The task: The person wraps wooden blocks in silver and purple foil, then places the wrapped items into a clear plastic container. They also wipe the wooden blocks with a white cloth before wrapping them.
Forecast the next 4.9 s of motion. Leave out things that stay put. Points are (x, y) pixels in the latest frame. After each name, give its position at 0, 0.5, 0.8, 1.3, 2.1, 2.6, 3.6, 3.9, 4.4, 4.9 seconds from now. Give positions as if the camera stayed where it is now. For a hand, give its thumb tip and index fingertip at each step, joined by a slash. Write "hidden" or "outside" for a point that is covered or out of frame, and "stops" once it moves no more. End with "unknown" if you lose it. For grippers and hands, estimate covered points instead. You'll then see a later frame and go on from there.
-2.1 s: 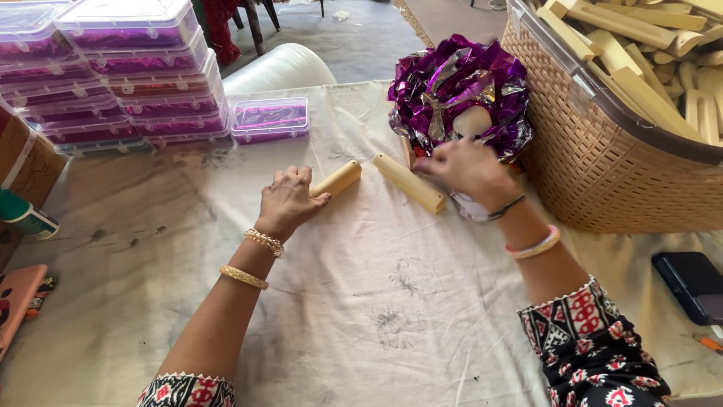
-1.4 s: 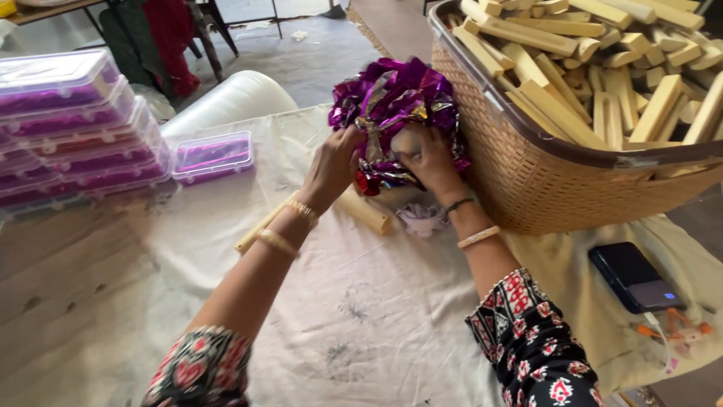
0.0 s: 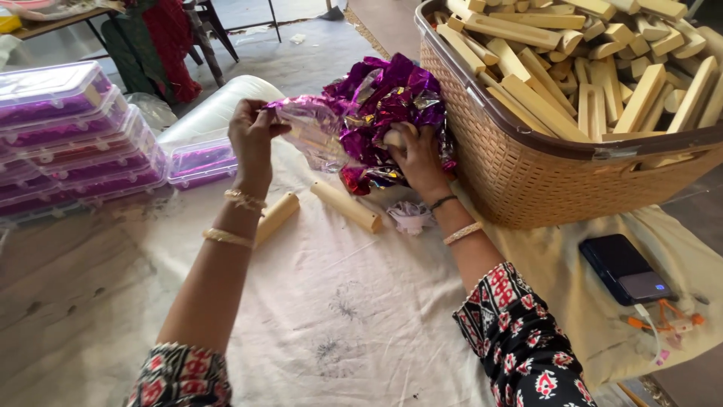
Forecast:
silver and purple foil sheet: (311, 127) (273, 233) (286, 242) (323, 268) (294, 270) (291, 277) (288, 272) stops
left hand: (266, 108)/(271, 106) (238, 195)/(241, 201) (276, 258)/(267, 216) (273, 269)/(256, 242) (298, 346)/(318, 277) (287, 304)/(275, 271) (283, 332)/(300, 260) (281, 333)/(301, 260) (281, 330)/(301, 258) (266, 293)/(275, 257)
right hand: (391, 149)/(395, 123) (304, 220)/(290, 182) (313, 192)/(309, 183) (330, 209)/(329, 203) (325, 274)/(303, 235) (340, 293)/(302, 245) (339, 322)/(338, 309) (325, 299)/(330, 290) (332, 311)/(331, 291) (289, 288)/(279, 252)

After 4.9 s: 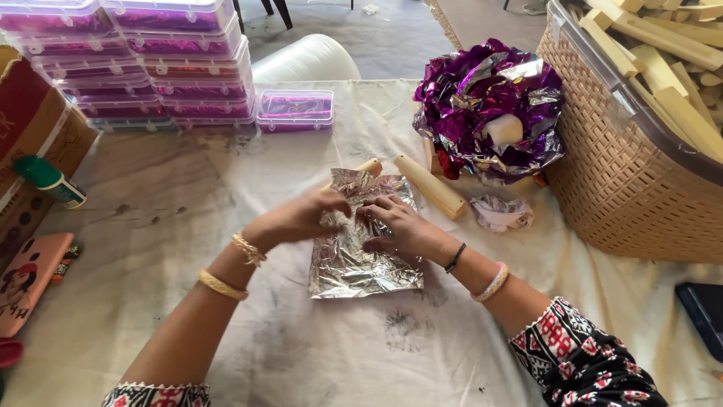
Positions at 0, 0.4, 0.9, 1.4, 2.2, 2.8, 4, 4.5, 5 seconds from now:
pale wooden block: (350, 180) (343, 184) (313, 186) (333, 157) (374, 225) (376, 226) (370, 231) hidden hidden
left hand: (341, 248)/(352, 216) (322, 215)/(325, 187) (296, 202)/(301, 182) (311, 186)/(311, 170) (345, 236)/(352, 213) (346, 241)/(350, 215) (338, 219)/(344, 209) (337, 223)/(346, 225) (334, 231)/(348, 237)
right hand: (364, 248)/(358, 212) (363, 251)/(356, 212) (363, 250)/(356, 215) (362, 250)/(358, 213) (401, 197)/(388, 185) (398, 198)/(401, 186) (417, 233)/(394, 207) (416, 232)/(405, 222) (417, 234)/(413, 224)

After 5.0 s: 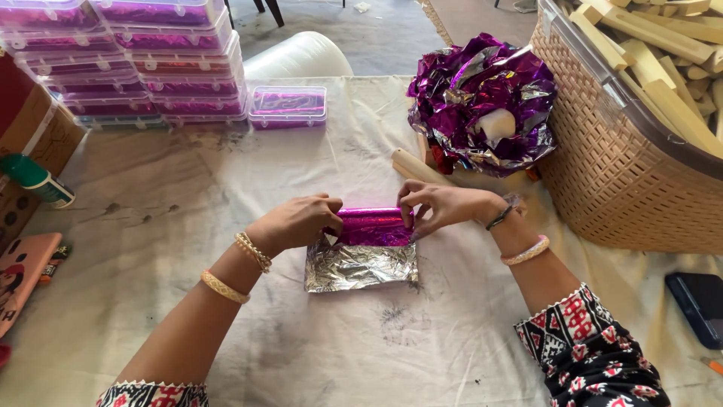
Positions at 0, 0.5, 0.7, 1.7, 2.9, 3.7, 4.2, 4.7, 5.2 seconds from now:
left hand: (327, 229)/(342, 235) (339, 246)/(321, 243) (327, 245)/(304, 243) (327, 209)/(342, 192) (319, 212)/(343, 190) (333, 234)/(351, 196) (329, 226)/(349, 198) (328, 229)/(348, 201) (327, 223)/(343, 205)
right hand: (411, 232)/(406, 222) (379, 229)/(382, 210) (379, 229)/(381, 209) (384, 226)/(382, 199) (391, 216)/(370, 195) (398, 215)/(378, 197) (402, 222)/(382, 199) (405, 219)/(383, 200) (394, 260)/(389, 250)

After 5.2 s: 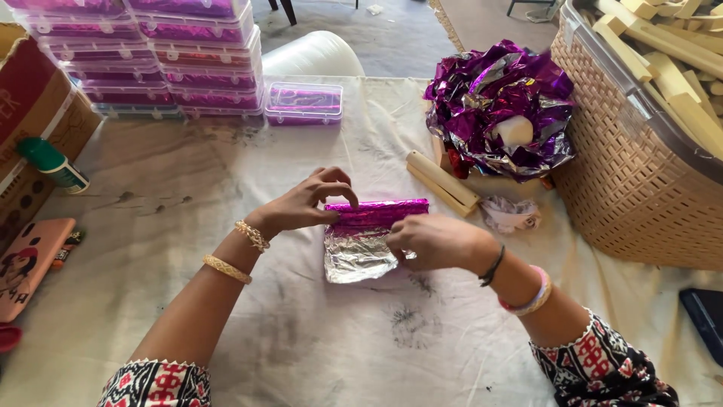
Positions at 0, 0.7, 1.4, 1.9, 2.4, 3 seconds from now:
silver and purple foil sheet: (374, 235) (378, 197) (377, 206) (379, 209) (381, 214) (384, 220)
left hand: (339, 223)/(355, 206) (346, 188)/(344, 168) (344, 197)/(348, 193) (349, 192)/(352, 189) (377, 221)/(372, 206) (376, 236)/(370, 209)
right hand: (405, 262)/(400, 252) (404, 189)/(413, 166) (406, 193)/(404, 178) (407, 199)/(393, 198) (410, 203)/(398, 204) (417, 207)/(412, 210)

